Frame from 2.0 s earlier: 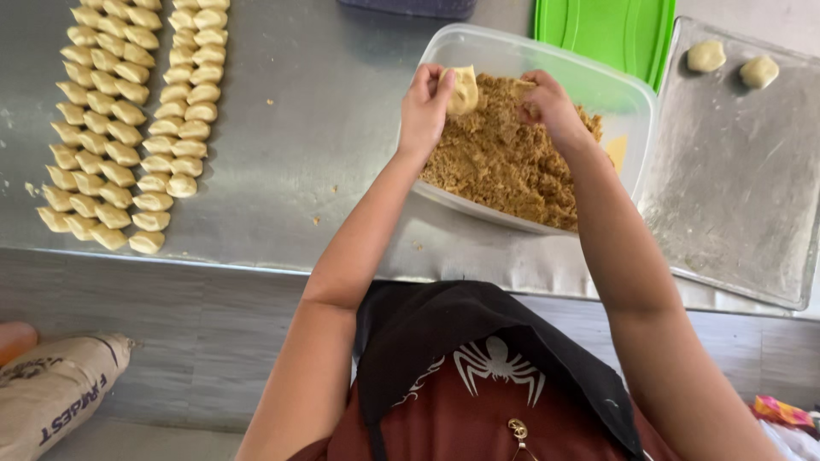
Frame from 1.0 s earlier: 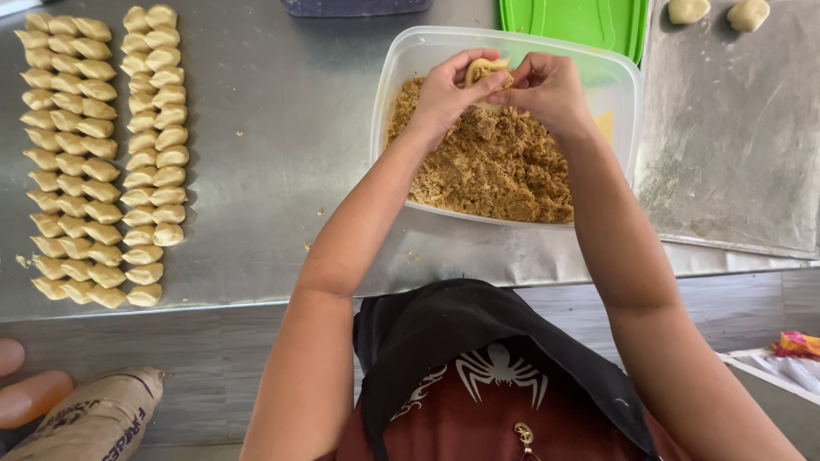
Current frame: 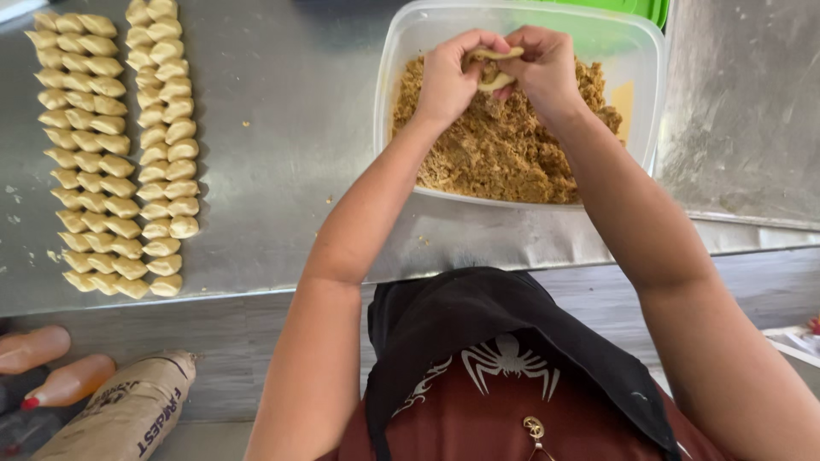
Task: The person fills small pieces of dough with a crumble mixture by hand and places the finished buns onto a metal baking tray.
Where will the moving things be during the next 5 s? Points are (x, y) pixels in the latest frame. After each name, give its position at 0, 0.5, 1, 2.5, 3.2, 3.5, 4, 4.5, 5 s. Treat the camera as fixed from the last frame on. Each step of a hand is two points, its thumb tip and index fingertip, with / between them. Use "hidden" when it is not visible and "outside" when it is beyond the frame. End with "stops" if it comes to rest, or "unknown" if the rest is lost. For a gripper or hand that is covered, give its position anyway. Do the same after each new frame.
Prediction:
pale dough piece: (493, 68) (468, 39) (485, 51) (496, 48) (415, 192) (382, 192) (350, 208) (360, 194) (353, 198)
left hand: (485, 61)/(507, 50) (480, 50)/(474, 24) (486, 37)/(491, 26) (487, 47)/(504, 23) (416, 206)/(398, 173) (367, 209)/(365, 203) (347, 206)/(337, 189) (364, 204)/(355, 198) (355, 198)/(344, 195)
right hand: (497, 55)/(492, 55) (481, 115)/(478, 98) (493, 50)/(496, 40) (508, 37)/(502, 27) (429, 206)/(418, 161) (390, 194)/(380, 187) (362, 228)/(329, 203) (367, 193)/(362, 193) (365, 198)/(363, 199)

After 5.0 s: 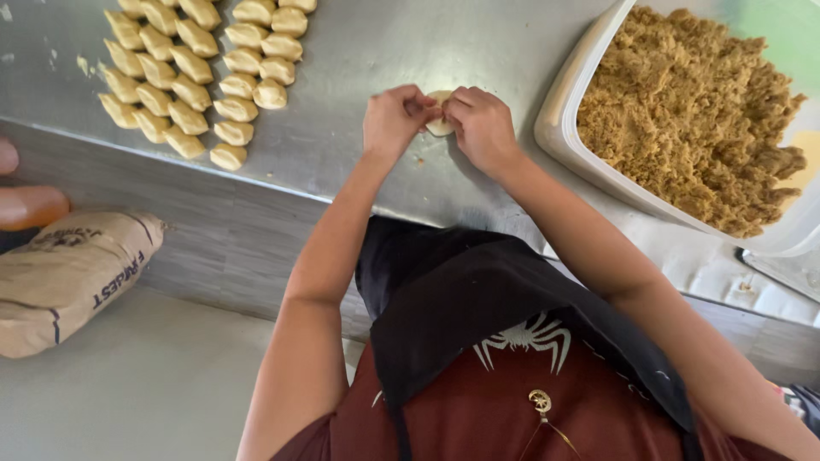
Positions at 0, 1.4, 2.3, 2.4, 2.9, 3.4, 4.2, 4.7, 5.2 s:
pale dough piece: (439, 113) outside hidden hidden hidden hidden hidden hidden hidden
pale dough piece: (269, 95) hidden hidden hidden (338, 105) (530, 158) (747, 51) (726, 48) (732, 66)
left hand: (440, 114)/(429, 107) (781, 177)/(782, 169) (514, 110)/(513, 85) (389, 105)/(373, 93) (344, 94)/(332, 99) (498, 152)/(482, 125) (651, 43)/(645, 34) (643, 43)/(641, 24) (671, 78)/(672, 52)
right hand: (452, 118)/(451, 117) outside (786, 153)/(789, 153) (675, 183)/(678, 178) (458, 215)/(453, 207) (502, 155)/(500, 129) (634, 88)/(651, 43) (645, 81)/(642, 70) (737, 101)/(733, 69)

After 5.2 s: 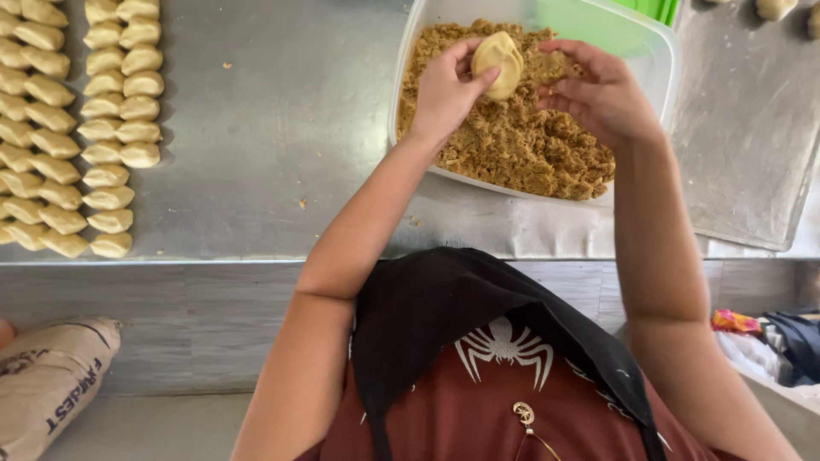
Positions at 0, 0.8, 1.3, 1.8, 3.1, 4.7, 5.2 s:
pale dough piece: (497, 67) (511, 74) (521, 79) (521, 92) (356, 165) (749, 42) (745, 8)
pale dough piece: (140, 155) (140, 155) (140, 155) (140, 155) (140, 155) (171, 148) outside
left hand: (498, 72)/(493, 45) (510, 89)/(509, 52) (506, 86)/(521, 59) (502, 95)/(512, 70) (364, 163)/(361, 150) (177, 163)/(158, 148) (613, 80)/(608, 33)
right hand: (552, 84)/(539, 53) (515, 88)/(519, 52) (526, 77)/(539, 68) (531, 89)/(532, 74) (370, 164)/(364, 155) (728, 71)/(754, 38) (735, 15)/(754, 9)

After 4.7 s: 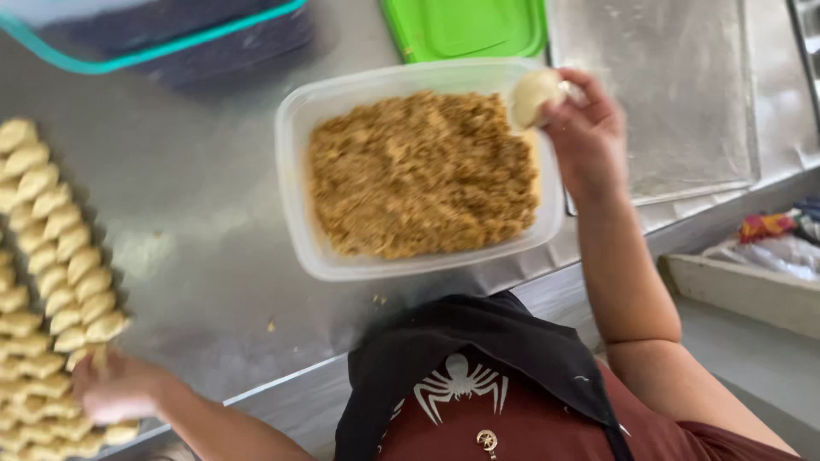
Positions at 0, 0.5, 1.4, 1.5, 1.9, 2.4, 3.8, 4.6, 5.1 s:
pale dough piece: (537, 97) (567, 13) (539, 79) stops
pale dough piece: (92, 357) (544, 67) (417, 233) (415, 232) (370, 237) (406, 222) (394, 193) (398, 210) (394, 221)
left hand: (114, 354)/(90, 351) (447, 158)/(420, 123) (425, 192)/(419, 188) (424, 193)/(422, 193) (400, 175)/(401, 172) (434, 184)/(424, 180) (407, 171)/(399, 148) (415, 178)/(411, 146) (417, 182)/(421, 166)
right hand: (548, 109)/(556, 73) (569, 13)/(582, 3) (431, 193)/(432, 177) (448, 176)/(446, 174) (438, 201)/(435, 166) (475, 223)/(477, 188) (445, 235)/(429, 212) (420, 160)/(427, 159) (418, 179)/(406, 166)

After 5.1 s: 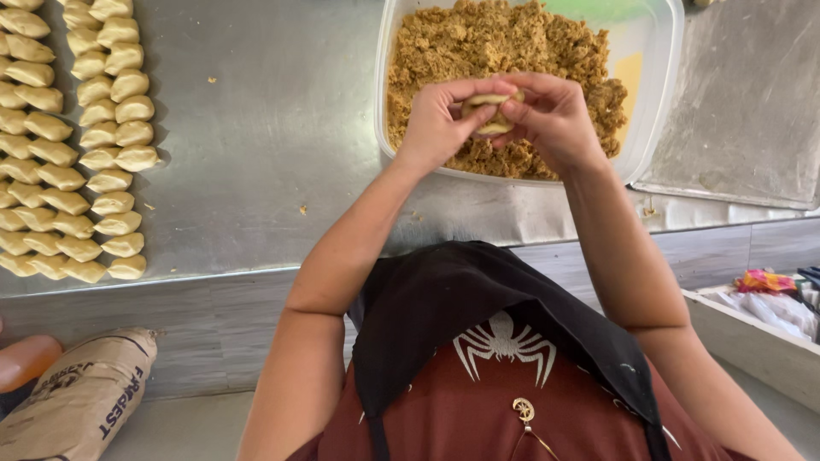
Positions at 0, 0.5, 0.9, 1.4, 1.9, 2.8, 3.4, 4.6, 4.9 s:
pale dough piece: (493, 113) (492, 113) (409, 143) (324, 184) (318, 177) (316, 166) (517, 227) outside outside
pale dough piece: (136, 158) (136, 158) (136, 158) (136, 158) (136, 158) (136, 158) (136, 158) (136, 158) (170, 157)
left hand: (497, 110)/(510, 91) (482, 105)/(501, 106) (426, 158)/(409, 102) (340, 165)/(330, 167) (348, 187)/(328, 154) (336, 173)/(307, 147) (290, 203)/(305, 183) (418, 169)/(422, 162) (310, 189)/(303, 184)
right hand: (504, 102)/(495, 84) (502, 98)/(500, 96) (435, 156)/(428, 105) (352, 173)/(331, 168) (349, 190)/(324, 161) (355, 192)/(339, 157) (476, 237)/(451, 213) outside (481, 212)/(460, 187)

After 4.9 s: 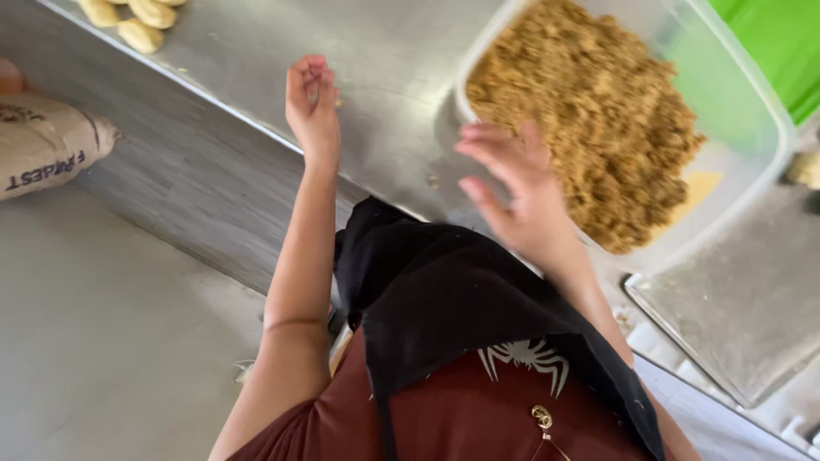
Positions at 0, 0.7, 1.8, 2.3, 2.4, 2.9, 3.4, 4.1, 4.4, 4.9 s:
pale dough piece: outside outside (635, 90) (649, 134) (644, 133) (622, 121) (622, 119) (631, 109) (631, 108) (615, 120)
left hand: (328, 77)/(324, 68) (296, 2)/(284, 4) (623, 79)/(615, 62) (637, 127)/(629, 107) (636, 123)/(627, 106) (624, 112)/(610, 99) (621, 111)/(611, 96) (628, 99)/(616, 85) (628, 95)/(616, 81) (613, 107)/(608, 96)
right hand: (467, 186)/(465, 150) (337, 177)/(334, 151) (607, 165)/(649, 119) (568, 202)/(583, 146) (570, 197)/(578, 144) (581, 189)/(592, 137) (603, 211)/(584, 176) (602, 234)/(578, 216) (642, 272)/(606, 243) (630, 262)/(611, 238)

